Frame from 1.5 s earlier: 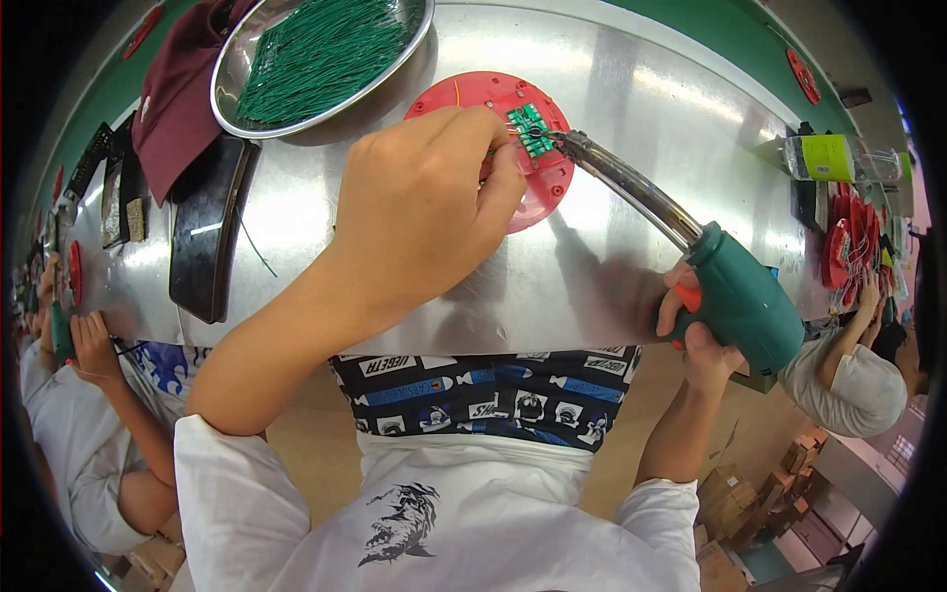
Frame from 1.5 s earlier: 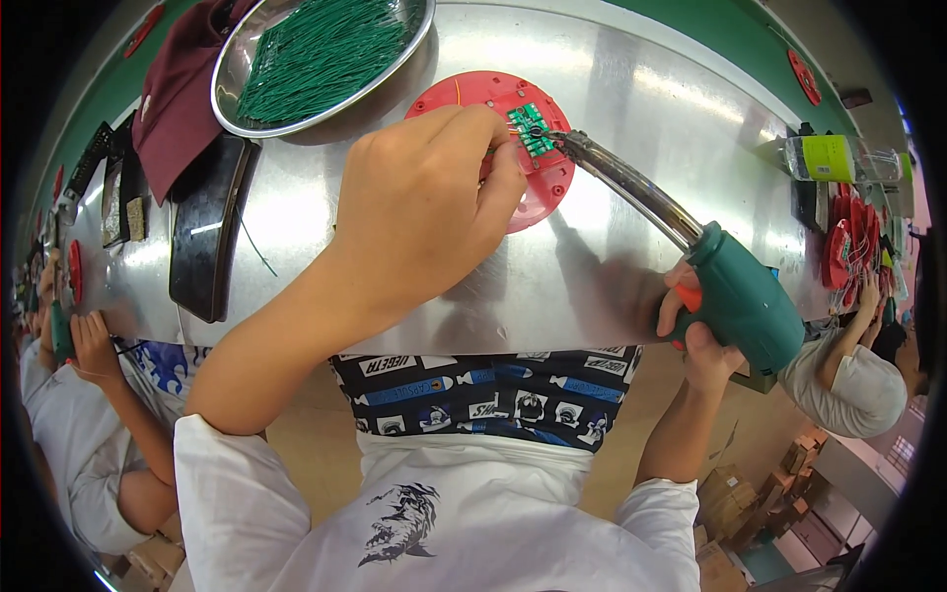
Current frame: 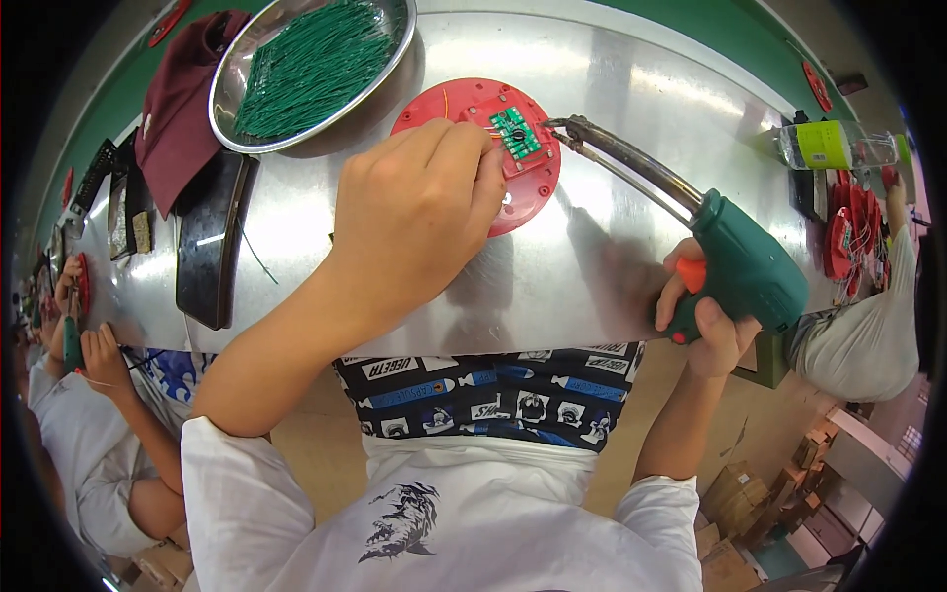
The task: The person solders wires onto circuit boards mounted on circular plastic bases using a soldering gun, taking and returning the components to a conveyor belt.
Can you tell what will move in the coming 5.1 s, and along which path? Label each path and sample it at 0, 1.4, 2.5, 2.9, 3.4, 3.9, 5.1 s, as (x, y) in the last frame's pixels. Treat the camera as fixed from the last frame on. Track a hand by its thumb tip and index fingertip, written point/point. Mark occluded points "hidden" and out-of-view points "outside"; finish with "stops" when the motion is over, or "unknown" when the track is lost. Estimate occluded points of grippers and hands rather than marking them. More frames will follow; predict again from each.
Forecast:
green soldering gun: (735, 255) (791, 238) (791, 230) (792, 229) (782, 239) (702, 267) (731, 254)
red round base with circuit board: (170, 19) outside (495, 160) stops
left hand: (493, 160)/(472, 167) outside (343, 45)/(339, 46) (311, 19)/(312, 10) (449, 58)/(455, 40) (484, 155)/(483, 143) (487, 153)/(480, 139)
right hand: (707, 303)/(717, 222) (767, 253)/(755, 223) (770, 248)/(748, 218) (768, 247)/(749, 216) (747, 269)/(742, 221) (666, 307)/(668, 270) (690, 304)/(713, 237)

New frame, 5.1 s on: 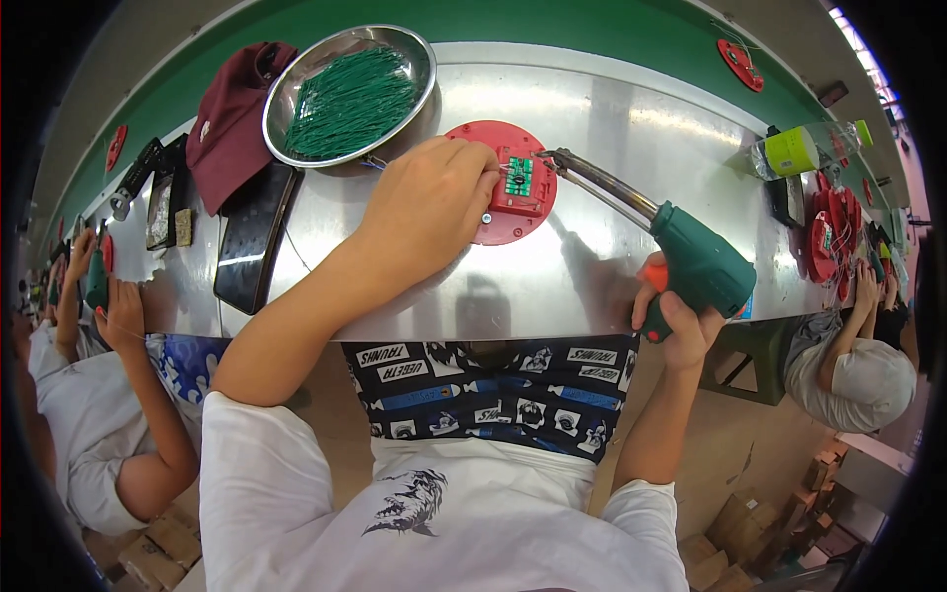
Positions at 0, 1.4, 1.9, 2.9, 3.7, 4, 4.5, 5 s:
green soldering gun: (695, 252) (666, 260) (695, 254) (699, 239) (705, 268) (682, 286) (703, 261) (733, 252)
red round base with circuit board: (497, 182) (497, 182) (497, 182) (497, 182) (619, 55) (689, 28) stops
red round base with circuit board: outside outside outside outside outside outside outside (563, 180)
left hand: (489, 178)/(485, 168) (487, 183)/(487, 175) (488, 183)/(487, 173) (467, 182)/(467, 177) (542, 40)/(570, 2) outside outside (537, 153)/(525, 150)
right hand: (663, 298)/(679, 240) (646, 309)/(644, 259) (661, 302)/(672, 249) (669, 268)/(665, 256) (676, 284)/(694, 252) (653, 297)/(662, 275) (682, 274)/(684, 254) (710, 260)/(695, 253)

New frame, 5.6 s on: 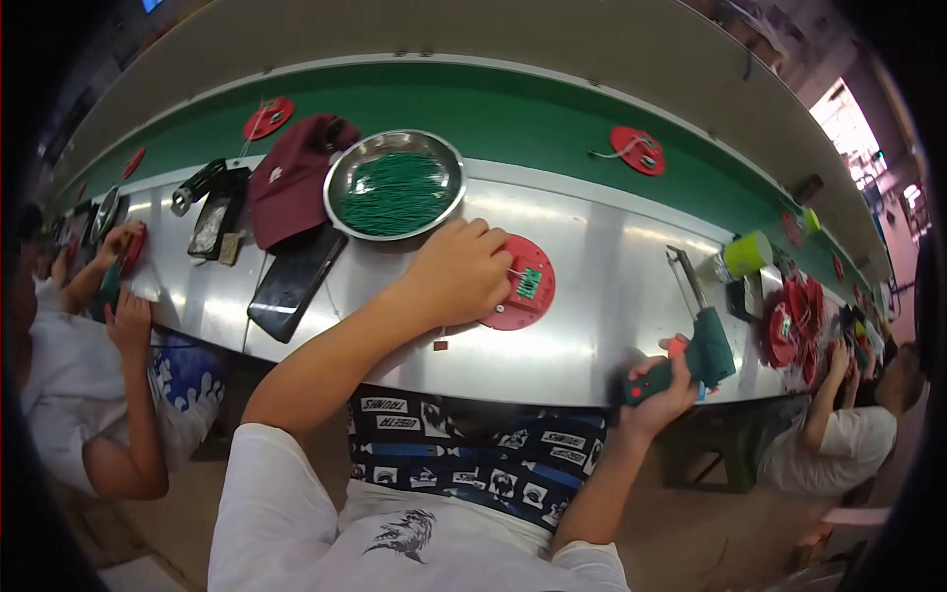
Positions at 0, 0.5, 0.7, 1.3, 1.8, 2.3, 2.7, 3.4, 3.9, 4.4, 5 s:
green soldering gun: (710, 343) (690, 338) (688, 339) (675, 330) (671, 329) (671, 331) (644, 361) (626, 359) (628, 350) (660, 352) (619, 350)
red round base with circuit board: (515, 281) (497, 289) stops
left hand: (498, 280)/(494, 270) (413, 206)/(415, 195) (417, 198)/(419, 191) (402, 177)/(403, 170) (402, 171)/(405, 163) (405, 161)/(410, 149) (476, 280)/(491, 268) (489, 291)/(493, 283) (486, 292)/(489, 285) (494, 289)/(497, 282) (444, 264)/(452, 252)
right hand: (681, 352)/(676, 342) (660, 347)/(657, 337) (661, 347)/(656, 337) (647, 341)/(638, 336) (644, 341)/(635, 338) (642, 343)/(632, 344) (613, 388)/(621, 348) (605, 389)/(602, 368) (607, 385)/(602, 360) (635, 379)/(633, 339) (600, 376)/(593, 364)

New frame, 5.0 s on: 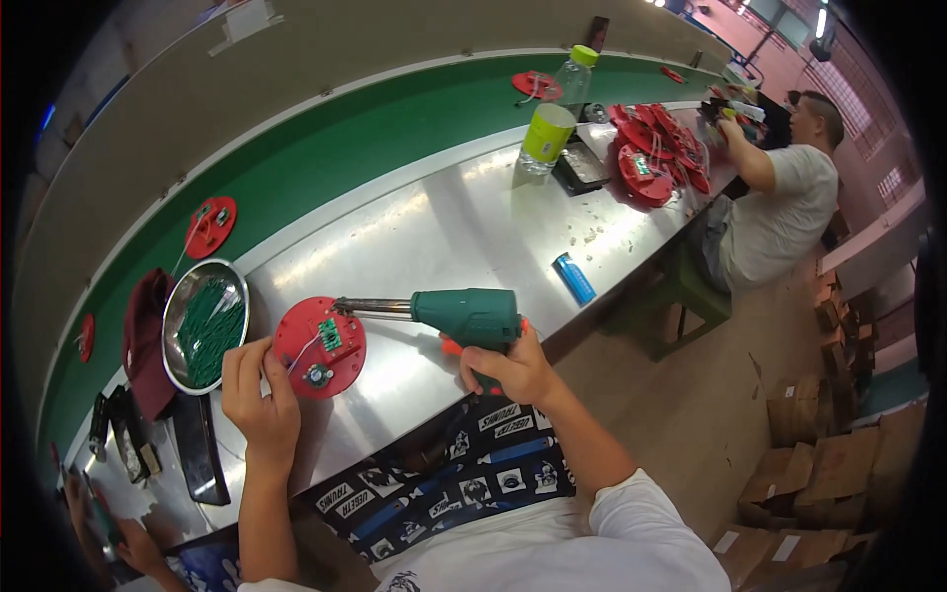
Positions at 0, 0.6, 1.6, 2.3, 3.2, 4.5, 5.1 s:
green soldering gun: (466, 315) (477, 325) (504, 296) (575, 265) (541, 276) (535, 272) (524, 272)
red round base with circuit board: (210, 226) (210, 226) (210, 226) (321, 160) (333, 319) (327, 327) (327, 327)
left hand: (272, 354)/(269, 340) (318, 355)/(317, 345) (318, 354)/(318, 345) (339, 170)/(321, 148) (298, 299)/(307, 289) (177, 291)/(181, 283) (173, 292)/(174, 281)
right hand: (463, 353)/(452, 344) (475, 365)/(456, 340) (502, 336)/(489, 295) (553, 288)/(536, 276) (518, 300)/(507, 285) (512, 296)/(499, 290) (502, 303)/(491, 290)

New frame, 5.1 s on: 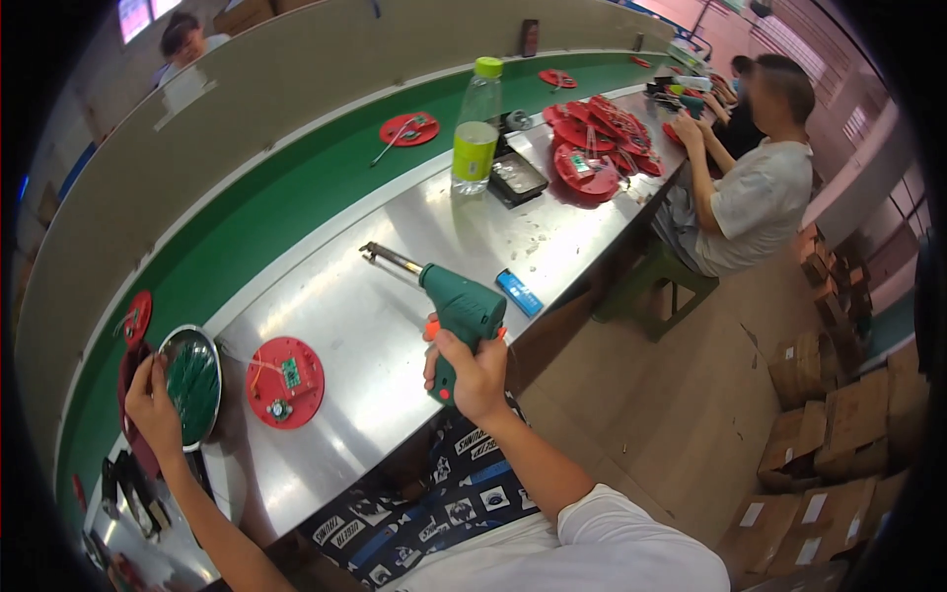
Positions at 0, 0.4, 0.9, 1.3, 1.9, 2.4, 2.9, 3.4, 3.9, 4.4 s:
green soldering gun: (460, 299) (447, 326) (423, 358) (420, 354) (421, 354) (426, 334) (421, 338) (415, 323) (419, 331) (426, 342)
short green wire: (163, 352) (250, 352) (271, 365) (286, 373) (291, 376) (291, 375) hidden hidden hidden hidden
left hand: (155, 364)/(156, 353) (240, 366)/(241, 358) (272, 380)/(276, 372) (279, 382)/(279, 381) (283, 385)/(279, 381) (282, 385)/(279, 381) (277, 390)/(275, 388) (267, 377)/(268, 379) (223, 390)/(223, 390) (284, 386)/(282, 382)
right hand: (441, 333)/(433, 322) (435, 368)/(418, 335) (424, 399)/(404, 371) (421, 397)/(402, 374) (424, 396)/(407, 373) (426, 380)/(409, 343) (415, 372)/(408, 371) (409, 364)/(403, 355) (410, 369)/(408, 369) (425, 384)/(406, 347)

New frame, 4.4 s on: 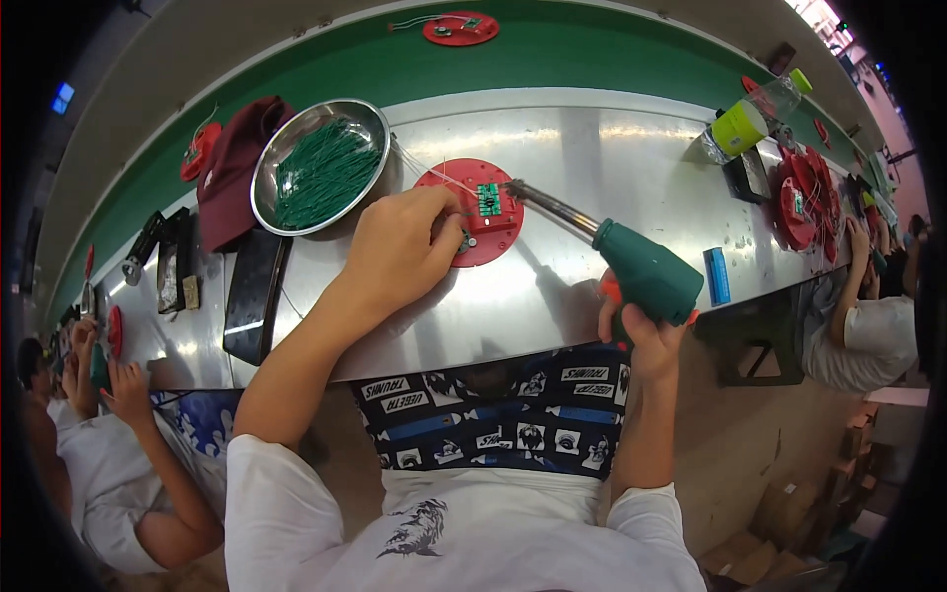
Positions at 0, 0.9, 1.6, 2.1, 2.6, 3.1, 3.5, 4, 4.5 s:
green soldering gun: (645, 268) (635, 264) (638, 264) (632, 265) (647, 264) (660, 258) (709, 235) (759, 268) (765, 254)
red round base with circuit board: (460, 28) (460, 28) (460, 28) (460, 28) (460, 28) (460, 28) (460, 28) (633, 40) (632, 101)
left hand: (456, 220)/(454, 213) (461, 216)/(460, 207) (463, 216)/(464, 205) (462, 215)/(466, 205) (465, 215)/(467, 205) (467, 221)/(462, 211) (490, 211)/(457, 169) (608, 26)/(590, 16) (623, 79)/(600, 82)
right hand: (622, 307)/(618, 259) (619, 307)/(611, 268) (620, 303)/(611, 279) (617, 309)/(611, 263) (627, 303)/(619, 269) (640, 294)/(632, 255) (696, 262)/(673, 239) (746, 283)/(724, 260) (751, 271)/(728, 244)

